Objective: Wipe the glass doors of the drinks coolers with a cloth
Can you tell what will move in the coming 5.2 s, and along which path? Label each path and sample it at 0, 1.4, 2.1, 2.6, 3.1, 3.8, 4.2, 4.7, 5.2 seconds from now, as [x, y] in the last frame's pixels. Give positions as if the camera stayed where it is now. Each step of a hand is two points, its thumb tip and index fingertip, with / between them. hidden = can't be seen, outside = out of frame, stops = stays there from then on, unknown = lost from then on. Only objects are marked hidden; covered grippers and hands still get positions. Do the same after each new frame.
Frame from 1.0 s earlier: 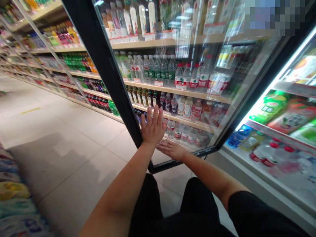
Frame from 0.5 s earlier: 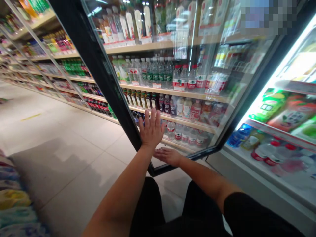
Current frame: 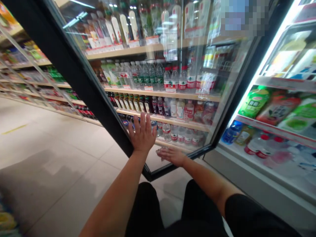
small whitish cloth: [162, 153] [176, 113] [148, 83] [156, 87] [145, 61] [133, 45] [170, 62] [159, 58] [152, 65]
left hand: [155, 128]/[148, 116] [155, 127]/[149, 116] [154, 129]/[150, 118] [153, 120]/[144, 105] [147, 106]/[135, 87] [147, 106]/[136, 87] [145, 104]/[133, 87] [145, 104]/[132, 86] [144, 86]/[132, 56]
right hand: [165, 159]/[158, 156] [174, 116]/[180, 103] [142, 93]/[136, 68] [151, 98]/[147, 78] [144, 80]/[133, 50] [142, 62]/[121, 27] [170, 71]/[166, 44] [156, 60]/[154, 27] [158, 73]/[153, 46]

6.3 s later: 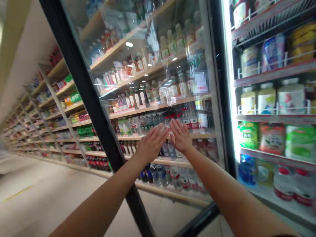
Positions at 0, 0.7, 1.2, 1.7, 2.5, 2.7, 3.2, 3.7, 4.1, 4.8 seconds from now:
small whitish cloth: [167, 132] [135, 103] [132, 105] [135, 106] [149, 117] [137, 107] [150, 115] [150, 119] [136, 106] [170, 126]
left hand: [155, 135]/[165, 125] [146, 121]/[148, 106] [145, 121]/[146, 107] [146, 123]/[149, 108] [151, 128]/[157, 118] [145, 120]/[144, 105] [155, 129]/[160, 116] [155, 131]/[160, 118] [147, 122]/[147, 107] [177, 138]/[173, 121]

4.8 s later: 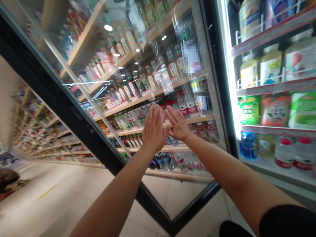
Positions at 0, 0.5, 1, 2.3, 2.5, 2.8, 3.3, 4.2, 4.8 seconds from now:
small whitish cloth: [159, 115] [161, 124] [174, 114] [172, 120] [167, 98] [174, 123] [171, 129] [191, 123] [188, 122]
left hand: [169, 126]/[161, 108] [150, 132]/[143, 117] stops
right hand: [164, 128]/[162, 111] [167, 126]/[159, 116] [173, 120]/[172, 105] [168, 125]/[166, 111] [167, 112]/[164, 97] [170, 126]/[169, 112] [168, 134]/[164, 122] [189, 123]/[189, 111] [185, 120]/[187, 107]

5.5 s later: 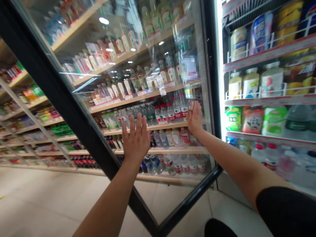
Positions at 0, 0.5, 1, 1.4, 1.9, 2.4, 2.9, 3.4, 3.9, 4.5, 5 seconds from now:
small whitish cloth: [193, 110] [201, 105] [186, 103] [182, 125] [176, 133] [176, 131] [182, 125] [190, 123] [201, 112] [189, 101] [173, 102]
right hand: [189, 115]/[193, 104] [199, 104]/[204, 98] [183, 106]/[186, 94] [178, 126]/[176, 116] [174, 135]/[170, 126] [174, 133]/[171, 122] [177, 128]/[177, 116] [187, 124]/[189, 112] [200, 110]/[206, 102] [187, 104]/[193, 94] [172, 104]/[175, 89]

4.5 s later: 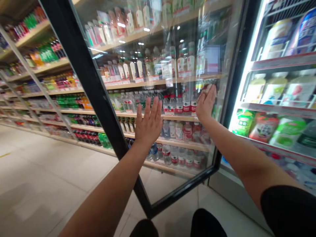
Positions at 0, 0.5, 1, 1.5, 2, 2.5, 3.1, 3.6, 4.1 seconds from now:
small whitish cloth: [205, 94] [190, 91] [189, 97] [176, 102] [189, 99] [177, 113] [189, 121] [189, 124] [206, 121]
right hand: [203, 97]/[211, 88] [189, 93]/[195, 78] [186, 104]/[191, 88] [176, 109]/[175, 96] [185, 106]/[188, 93] [174, 121]/[171, 110] [185, 123]/[187, 111] [187, 124]/[189, 112] [208, 115]/[213, 108]

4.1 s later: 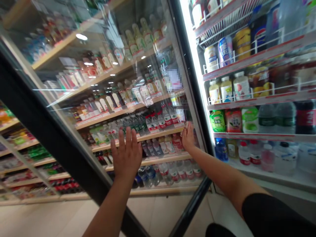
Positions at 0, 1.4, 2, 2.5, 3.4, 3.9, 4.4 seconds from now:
small whitish cloth: [185, 131] [146, 124] [136, 136] [152, 154] [144, 152] [156, 154] [152, 150]
left hand: [139, 144]/[135, 130] [140, 145]/[134, 131] [144, 148]/[145, 137] [151, 160]/[156, 152] [154, 156]/[157, 144] [159, 159]/[162, 151] [157, 158]/[160, 148]
right hand: [185, 126]/[188, 118] [147, 127]/[141, 114] [139, 141]/[134, 124] [162, 133]/[160, 121] stops

